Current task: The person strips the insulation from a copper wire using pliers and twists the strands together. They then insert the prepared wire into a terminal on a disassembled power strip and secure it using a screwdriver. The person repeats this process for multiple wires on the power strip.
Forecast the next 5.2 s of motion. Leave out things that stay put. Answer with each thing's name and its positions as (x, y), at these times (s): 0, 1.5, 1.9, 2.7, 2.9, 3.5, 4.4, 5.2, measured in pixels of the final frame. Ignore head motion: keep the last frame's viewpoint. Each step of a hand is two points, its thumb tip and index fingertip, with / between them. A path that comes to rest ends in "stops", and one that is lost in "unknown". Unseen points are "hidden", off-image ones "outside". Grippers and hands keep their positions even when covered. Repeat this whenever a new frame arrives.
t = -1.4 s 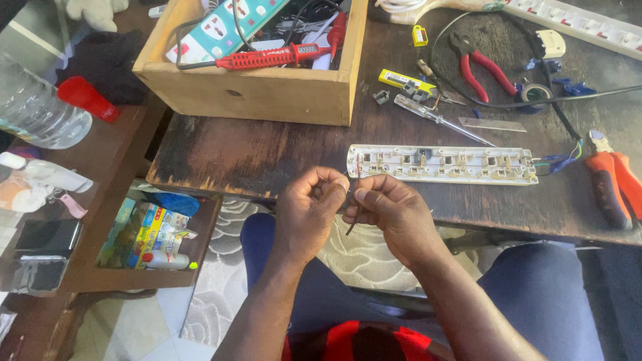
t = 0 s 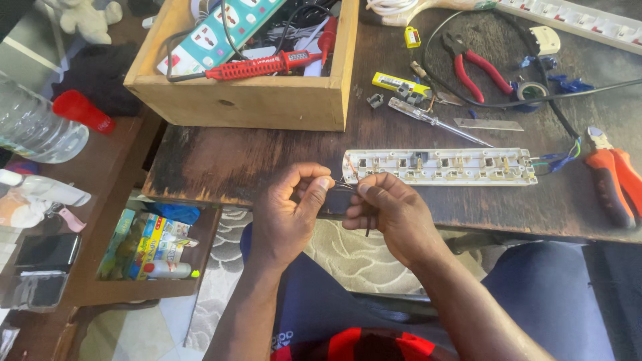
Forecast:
short stranded copper wire: (355, 188) (340, 192) (355, 178) (344, 187) (341, 193) (333, 187) (316, 183) (311, 178)
left hand: (326, 179)/(326, 174) (332, 203)/(303, 142) (323, 202)/(324, 173) (326, 212)/(330, 199) (322, 213)/(333, 212) (329, 198)/(330, 194) (318, 192)/(315, 191) (311, 186)/(302, 186)
right hand: (366, 184)/(361, 190) (344, 193)/(343, 195) (362, 175)/(358, 184) (352, 167)/(350, 179) (346, 173)/(345, 181) (348, 175)/(343, 155) (330, 179)/(327, 180) (333, 161)/(334, 138)

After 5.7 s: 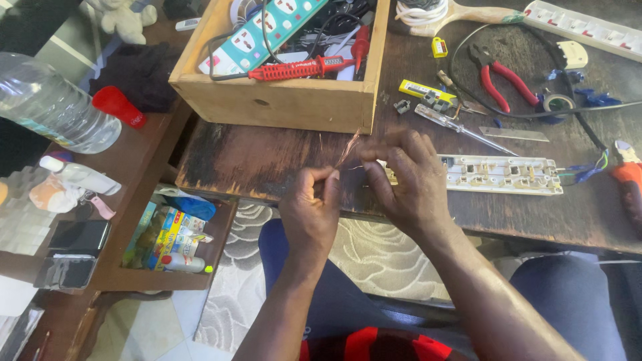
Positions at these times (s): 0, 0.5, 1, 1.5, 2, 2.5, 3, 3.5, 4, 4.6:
short stranded copper wire: (337, 167) (346, 168) (348, 167) (348, 167) (351, 168) (349, 165) (353, 165) (359, 162) (349, 162) (346, 163)
left hand: (337, 175)/(330, 174) (349, 174)/(342, 173) (348, 174)/(345, 168) (348, 171)/(343, 165) (354, 175)/(352, 170) (351, 174)/(347, 168) (355, 171)/(349, 170) (356, 172)/(358, 163) (347, 175)/(348, 164) (345, 180)/(346, 164)
right hand: (369, 165)/(370, 154) (366, 157)/(368, 140) (374, 162)/(381, 122) (370, 168)/(370, 158) (370, 155)/(366, 159) (378, 161)/(379, 164) (384, 181)/(385, 181) (379, 190)/(383, 186) (378, 173)/(363, 157) (359, 170)/(361, 172)

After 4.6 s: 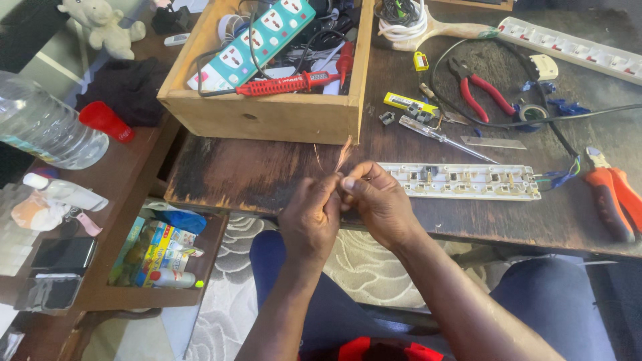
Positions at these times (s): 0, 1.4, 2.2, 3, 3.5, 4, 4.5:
short stranded copper wire: (336, 172) (351, 182) (343, 181) (326, 180) (313, 190) (313, 195) (309, 191)
flat metal utility blade: (494, 142) (494, 142) (483, 147) (401, 189) (334, 206) (342, 180) (342, 180)
left hand: (336, 190)/(336, 174) (347, 194)/(347, 190) (335, 186)/(344, 180) (325, 189)/(327, 175) (307, 200)/(309, 193) (311, 206)/(305, 201) (305, 207)/(299, 189)
right hand: (349, 180)/(351, 181) (360, 185)/(361, 177) (499, 157)/(493, 154) (426, 196)/(414, 200) (314, 219)/(315, 210) (319, 196)/(320, 184) (320, 194)/(316, 192)

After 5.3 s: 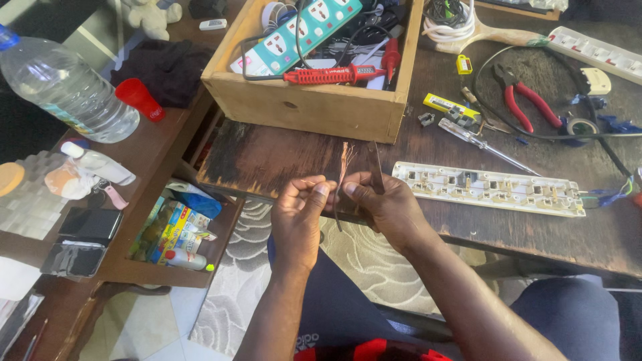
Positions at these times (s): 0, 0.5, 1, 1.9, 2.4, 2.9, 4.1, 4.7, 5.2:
short stranded copper wire: (338, 188) (345, 184) (349, 178) (390, 172) (482, 176) (454, 176) (390, 182) (349, 175) (378, 177)
flat metal utility blade: (376, 169) (367, 191) (378, 181) (468, 160) stops
orange and black cutting pliers: (637, 187) (637, 187) (637, 187) (637, 187) outside (587, 199) (422, 179) (390, 172) (572, 194)
left hand: (324, 187)/(324, 182) (331, 186)/(328, 180) (335, 183)/(335, 180) (378, 168)/(375, 162) (470, 162)/(465, 158) (451, 157)/(443, 154) (383, 195)/(388, 190) (347, 189)/(344, 185) (384, 195)/(385, 178)
right hand: (350, 184)/(344, 188) (345, 208)/(350, 204) (360, 193)/(358, 203) (463, 150)/(470, 134) (621, 218)/outside (542, 230)/(532, 201) (392, 194)/(395, 186) (366, 187)/(374, 180) (538, 199)/(556, 188)

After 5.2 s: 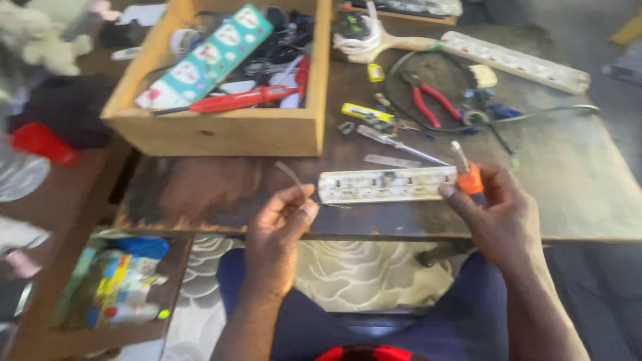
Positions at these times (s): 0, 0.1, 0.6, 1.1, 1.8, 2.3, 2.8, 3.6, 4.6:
short stranded copper wire: (303, 193) (311, 199) (369, 192) (345, 182) (330, 184) (329, 185) (328, 185) (324, 184) (325, 191)
orange and black cutting pliers: (469, 180) (538, 171) (548, 190) stops
left hand: (311, 209)/(310, 192) (322, 208)/(319, 200) (363, 183)/(376, 183) (339, 180)/(347, 178) (330, 188)/(335, 174) (327, 188)/(333, 177) (328, 191)/(332, 179) (328, 193)/(324, 177) (329, 199)/(331, 177)
right hand: (447, 189)/(461, 175) (513, 174)/(546, 162) (531, 175)/(541, 164) (368, 208)/(374, 194) (374, 202)/(375, 194) (372, 200)/(374, 195) (371, 198)/(376, 195) (359, 198)/(361, 189) (358, 192)/(357, 180)

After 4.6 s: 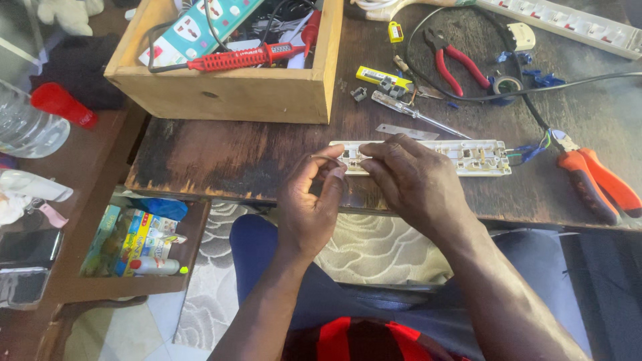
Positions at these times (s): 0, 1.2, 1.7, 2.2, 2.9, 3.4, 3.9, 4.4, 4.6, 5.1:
short stranded copper wire: (334, 163) (336, 172) (339, 178) (339, 177) (336, 174) (336, 172) (331, 170) (335, 166) (338, 167) (329, 168)
left hand: (338, 173)/(341, 149) (343, 185)/(345, 179) (339, 182)/(339, 175) (341, 183)/(344, 175) (334, 176)/(335, 166) (332, 173)/(335, 166) (327, 170)/(331, 163) (337, 173)/(340, 164) (337, 174)/(341, 160) (341, 184)/(343, 164)
right hand: (368, 167)/(369, 153) (368, 172)/(367, 167) (366, 200)/(370, 191) (373, 195)/(381, 192) (371, 214)/(368, 203) (364, 205)/(368, 196) (372, 190)/(379, 184) (384, 179)/(393, 175) (387, 177)/(395, 174) (393, 178)/(395, 171)

